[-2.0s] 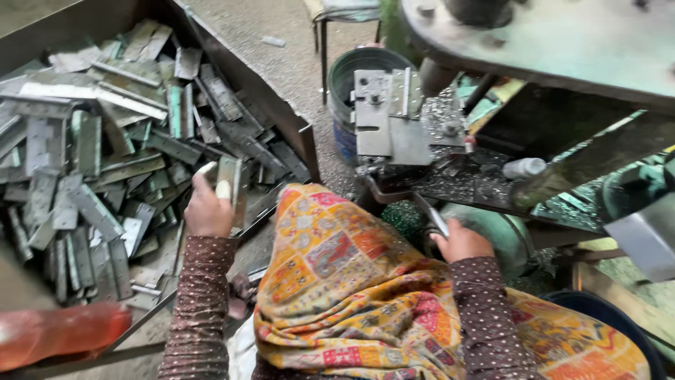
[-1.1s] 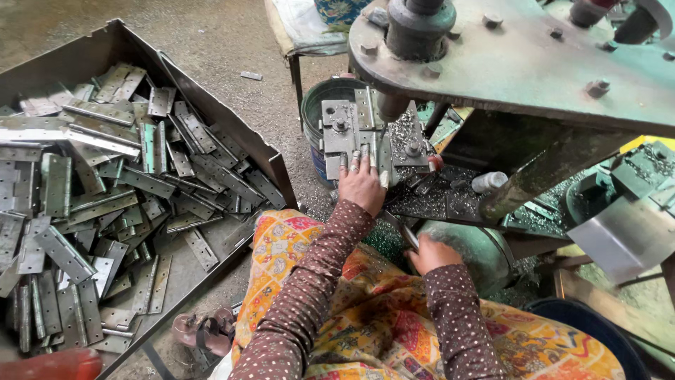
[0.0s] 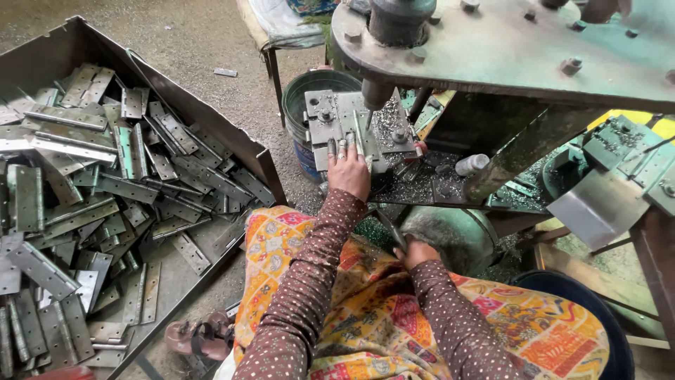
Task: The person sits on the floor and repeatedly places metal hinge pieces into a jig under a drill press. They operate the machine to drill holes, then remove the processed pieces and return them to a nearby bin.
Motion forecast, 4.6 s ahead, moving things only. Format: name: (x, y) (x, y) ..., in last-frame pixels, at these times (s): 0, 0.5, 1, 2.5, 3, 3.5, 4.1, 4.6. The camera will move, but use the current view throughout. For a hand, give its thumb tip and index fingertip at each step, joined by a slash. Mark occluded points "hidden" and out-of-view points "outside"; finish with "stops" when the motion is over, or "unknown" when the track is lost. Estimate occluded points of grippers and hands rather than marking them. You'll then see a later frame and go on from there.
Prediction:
steel hinge with holes: (355, 131) (355, 125) (356, 117) (347, 151) (361, 156) (361, 152) (360, 147) (357, 137)
left hand: (360, 166)/(357, 156) (360, 161)/(356, 156) (355, 153)/(355, 149) (337, 167)/(331, 150) (369, 179)/(358, 164) (363, 176)/(357, 163) (362, 175)/(357, 165) (362, 159)/(358, 150)
right hand: (396, 249)/(406, 242) (395, 257)/(405, 250) (399, 241)/(413, 239) (404, 220)/(411, 214) (393, 238)/(410, 224) (398, 245)/(407, 239) stops

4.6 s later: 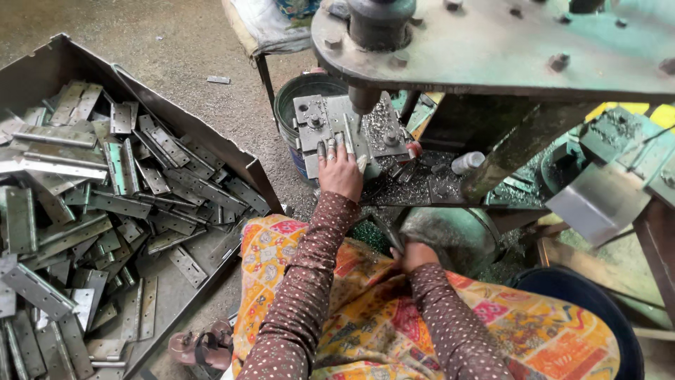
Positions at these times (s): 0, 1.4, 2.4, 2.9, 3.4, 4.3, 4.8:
steel hinge with holes: (346, 136) (340, 112) (345, 113) (345, 113) (345, 113) (345, 113) (340, 104)
steel hinge with holes: hidden hidden (74, 331) (168, 257) (351, 165) (356, 156) (354, 148)
metal drill press lever: (392, 236) (389, 235) (405, 224) (398, 228) (396, 229) (398, 230) (394, 238)
left hand: (352, 157)/(348, 149) (344, 151)/(342, 146) (108, 338)/(76, 338) (174, 268)/(164, 265) (353, 173)/(347, 152) (362, 183)/(353, 167) (362, 176)/(352, 160)
right hand: (393, 246)/(403, 240) (389, 247)/(400, 243) (408, 243)/(425, 237) (400, 247)/(415, 239) (396, 243)/(411, 234) (401, 244)/(411, 235) (396, 252)/(404, 245)

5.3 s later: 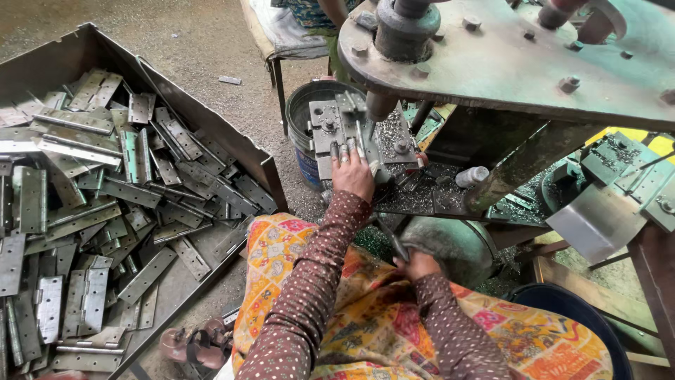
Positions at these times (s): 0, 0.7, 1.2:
steel hinge with holes: (359, 138) (360, 129) (359, 124)
metal drill press lever: (397, 244) (397, 245) (403, 227)

